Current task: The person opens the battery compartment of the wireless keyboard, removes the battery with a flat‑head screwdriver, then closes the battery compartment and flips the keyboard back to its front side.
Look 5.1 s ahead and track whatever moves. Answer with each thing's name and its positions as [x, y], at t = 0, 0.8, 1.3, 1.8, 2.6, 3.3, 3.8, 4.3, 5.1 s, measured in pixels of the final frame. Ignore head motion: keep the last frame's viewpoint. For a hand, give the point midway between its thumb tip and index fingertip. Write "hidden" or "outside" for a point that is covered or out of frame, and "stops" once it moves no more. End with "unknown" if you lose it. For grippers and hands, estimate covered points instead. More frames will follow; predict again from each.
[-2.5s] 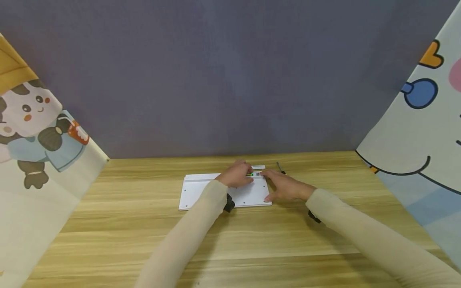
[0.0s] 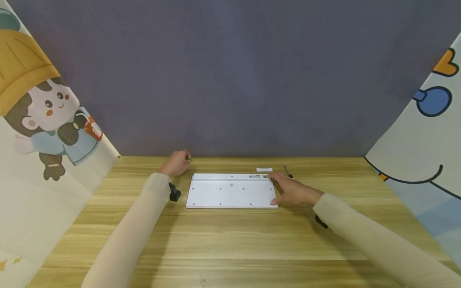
small green battery: [190, 159] hidden hidden [183, 170] stops
left hand: [191, 161] [185, 172] [185, 165] [193, 170] [200, 190] stops

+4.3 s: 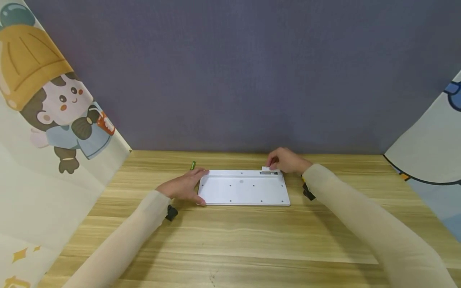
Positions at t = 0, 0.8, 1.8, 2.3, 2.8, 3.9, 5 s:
white wireless keyboard: [243, 188] [243, 188] [243, 188] [243, 188] [243, 188] [243, 188] [236, 182]
right hand: [271, 169] [269, 172] [267, 177] [254, 181] [247, 185] [232, 189] [231, 184]

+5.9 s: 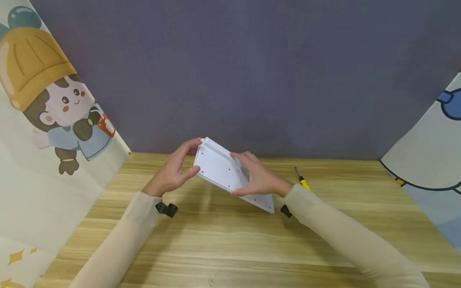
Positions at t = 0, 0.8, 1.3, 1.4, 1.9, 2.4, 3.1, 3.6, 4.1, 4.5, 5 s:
white wireless keyboard: [234, 174] [230, 167] [231, 165] [232, 164] [239, 163] [243, 163] [246, 164] [250, 164] [256, 164] [264, 165] [266, 173]
left hand: [202, 154] [206, 138] [221, 133] [225, 132] [239, 130] [245, 129] [250, 130] [256, 133] [262, 146] [264, 166] [261, 180]
right hand: [232, 173] [232, 168] [232, 167] [233, 167] [245, 159] [253, 149] [258, 140] [269, 132] [279, 129] [290, 133] [305, 151]

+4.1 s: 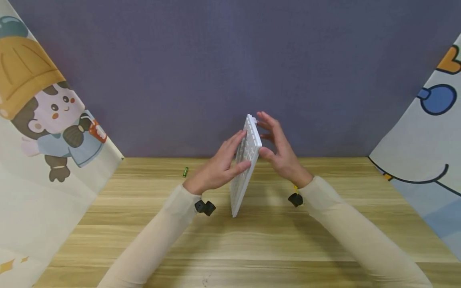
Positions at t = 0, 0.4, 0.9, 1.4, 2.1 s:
white wireless keyboard: [245, 164] [253, 165] [256, 173] [244, 183] [239, 193]
left hand: [250, 146] [254, 166] [252, 179] [242, 186] [240, 196]
right hand: [264, 129] [276, 132] [291, 150] [280, 175] [276, 190]

